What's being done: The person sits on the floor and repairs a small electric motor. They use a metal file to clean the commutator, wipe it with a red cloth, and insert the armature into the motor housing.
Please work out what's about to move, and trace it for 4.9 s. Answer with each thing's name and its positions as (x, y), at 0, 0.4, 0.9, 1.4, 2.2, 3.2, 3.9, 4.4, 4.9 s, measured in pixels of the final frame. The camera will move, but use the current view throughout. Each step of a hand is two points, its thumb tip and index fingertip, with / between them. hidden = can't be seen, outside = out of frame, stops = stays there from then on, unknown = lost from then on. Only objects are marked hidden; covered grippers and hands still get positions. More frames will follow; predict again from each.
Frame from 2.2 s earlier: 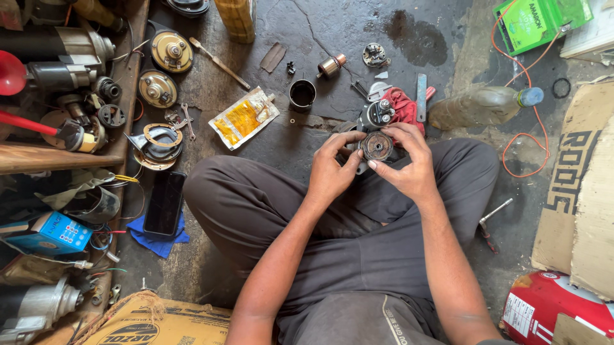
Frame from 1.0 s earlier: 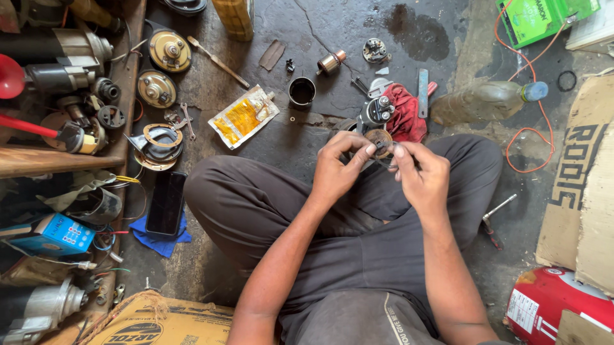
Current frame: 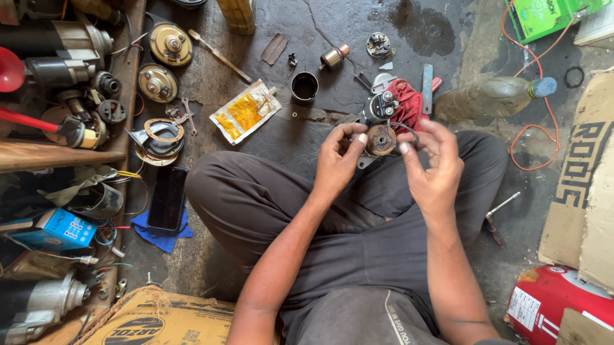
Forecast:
thin black ring: (399, 137) (385, 138) (387, 140) (381, 143) (381, 144) hidden hidden hidden hidden
red-handled screwdriver: (436, 84) (436, 84) (436, 84) (436, 84) (436, 84) (436, 84) (473, 110) (513, 137) (437, 149)
red cloth: (407, 103) (407, 103) (407, 103) (407, 103) (407, 103) (400, 103) (406, 104) (424, 119) (424, 119)
left hand: (365, 138)/(364, 129) (376, 152)/(368, 128) (373, 148)/(371, 131) (367, 143)/(367, 131) (372, 152)/(370, 130) (378, 155)/(366, 127) stops
right hand: (403, 145)/(419, 122) (393, 153)/(392, 141) (383, 157)/(389, 149) (375, 162)/(385, 146) (380, 161)/(390, 128) (396, 125)/(402, 120) (421, 112)/(410, 104) (550, 151)/(539, 139) (442, 139)/(436, 143)

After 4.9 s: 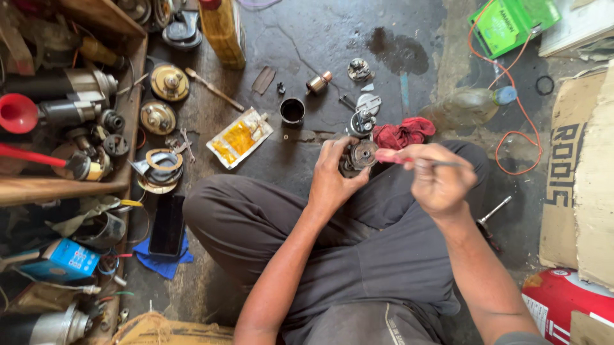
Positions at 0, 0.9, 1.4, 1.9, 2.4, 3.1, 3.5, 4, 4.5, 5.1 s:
red-handled screwdriver: (414, 159) (414, 153) (401, 149) (383, 168) (380, 166) (405, 163) (422, 148) (418, 152) (462, 139) (501, 155)
right hand: (417, 149)/(414, 154) (430, 148)/(427, 143) (407, 150)/(406, 144) (388, 167)/(390, 163) (378, 164)/(385, 159) (376, 159)/(376, 151) (400, 150)/(394, 143) (412, 151)/(408, 144) (440, 146)/(442, 138) (521, 161)/(535, 148)

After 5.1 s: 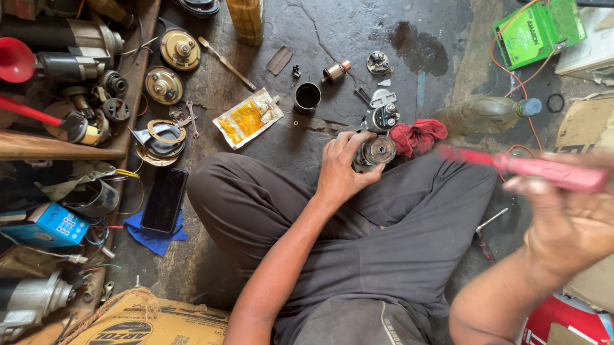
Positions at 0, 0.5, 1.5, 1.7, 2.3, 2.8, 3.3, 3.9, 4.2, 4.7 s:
red-handled screwdriver: (518, 166) (458, 145) (463, 151) (446, 142) (456, 149) (454, 147) (421, 90) (407, 73) stops
small pale grey scrap: (385, 82) (385, 82) (385, 82) (385, 82) (385, 82) (385, 82) (385, 82) (384, 87) (399, 82) (410, 165)
left hand: (380, 167)/(371, 135) (380, 169)/(371, 137) (380, 172)/(371, 139) (382, 172)/(370, 138) (382, 171)/(372, 138) (382, 172)/(372, 138) (372, 175)/(361, 139) (368, 167)/(359, 140) (381, 175)/(370, 143) (385, 173)/(372, 141)
right hand: (541, 174)/(556, 163) (540, 150)/(481, 144) (502, 149)/(455, 151) (481, 143)/(450, 126) (499, 141)/(481, 137) (493, 140)/(475, 138) (417, 68)/(420, 47) (384, 92)/(383, 84) (393, 85)/(400, 78) (414, 170)/(412, 164)

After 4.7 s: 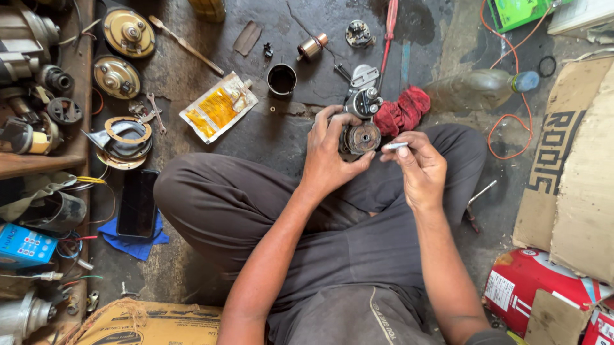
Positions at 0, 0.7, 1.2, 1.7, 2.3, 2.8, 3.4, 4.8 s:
small pale grey scrap: (395, 146) (389, 141) (394, 140) (389, 139) (390, 138) (389, 138) (389, 141) (367, 144)
right hand: (399, 149)/(397, 143) (394, 142)/(393, 134) (399, 142)/(399, 135) (394, 141)/(395, 134) (393, 140)/(394, 132) (395, 138)/(395, 132) (394, 141)/(395, 134) (374, 145)/(375, 139)

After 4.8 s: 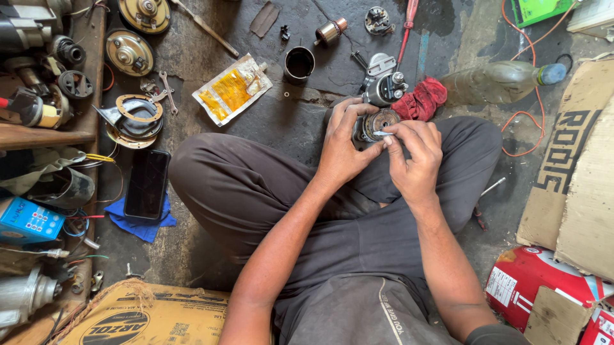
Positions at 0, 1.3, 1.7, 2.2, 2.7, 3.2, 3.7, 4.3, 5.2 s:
red cloth: (420, 100) (420, 100) (420, 100) (420, 100) (420, 100) (420, 100) (420, 100) (420, 100) (461, 75)
small pale grey scrap: (384, 133) (391, 112) (390, 111) (399, 113) (386, 110) (387, 112) (385, 112) (413, 73) (379, 48)
left hand: (385, 142)/(371, 108) (386, 145)/(370, 109) (386, 145)/(369, 109) (386, 145)/(370, 108) (388, 145)/(372, 108) (388, 145)/(372, 108) (388, 143)/(372, 106) (345, 94)/(342, 104) (378, 111)/(384, 84)
right hand: (389, 135)/(391, 129) (397, 113)/(399, 110) (395, 112)/(397, 109) (405, 115)/(410, 107) (397, 113)/(401, 108) (397, 116)/(400, 110) (395, 115)/(399, 110) (417, 69)/(417, 58) (447, 129)/(451, 120)

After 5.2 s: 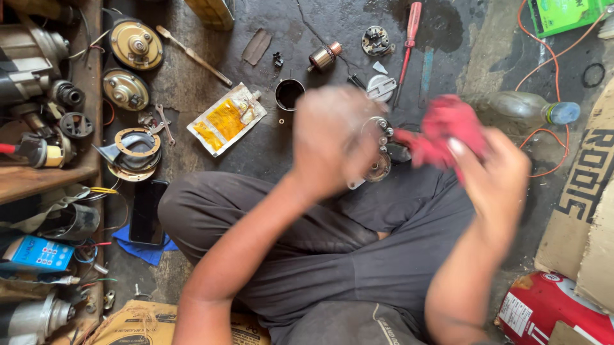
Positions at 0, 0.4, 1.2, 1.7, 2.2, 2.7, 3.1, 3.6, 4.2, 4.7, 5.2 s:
red cloth: (446, 134) (439, 236) (414, 127) (409, 117) (367, 183) stops
armature with copper commutator: (324, 56) (324, 56) (324, 56) (324, 56) (327, 50) (341, 20) (431, 139) (418, 136) (394, 152) stops
left hand: (374, 140)/(379, 116) (422, 246)/(415, 239) (399, 261)/(407, 243) (363, 283)/(376, 270) (331, 48)/(314, 40) (359, 37)/(338, 15) (421, 159)/(430, 115) (313, 27)/(320, 41) (343, 43)/(343, 45) (399, 68)/(419, 93) (400, 75)/(417, 94)
right hand: (455, 150)/(460, 140) (451, 236)/(452, 225) (409, 156)/(419, 146) (407, 158)/(446, 134) (398, 143)/(421, 120) (411, 132)/(426, 114) (429, 149)/(435, 113) (415, 142)/(423, 126) (393, 160)/(411, 132) (396, 164)/(405, 132) (392, 162)/(402, 138)

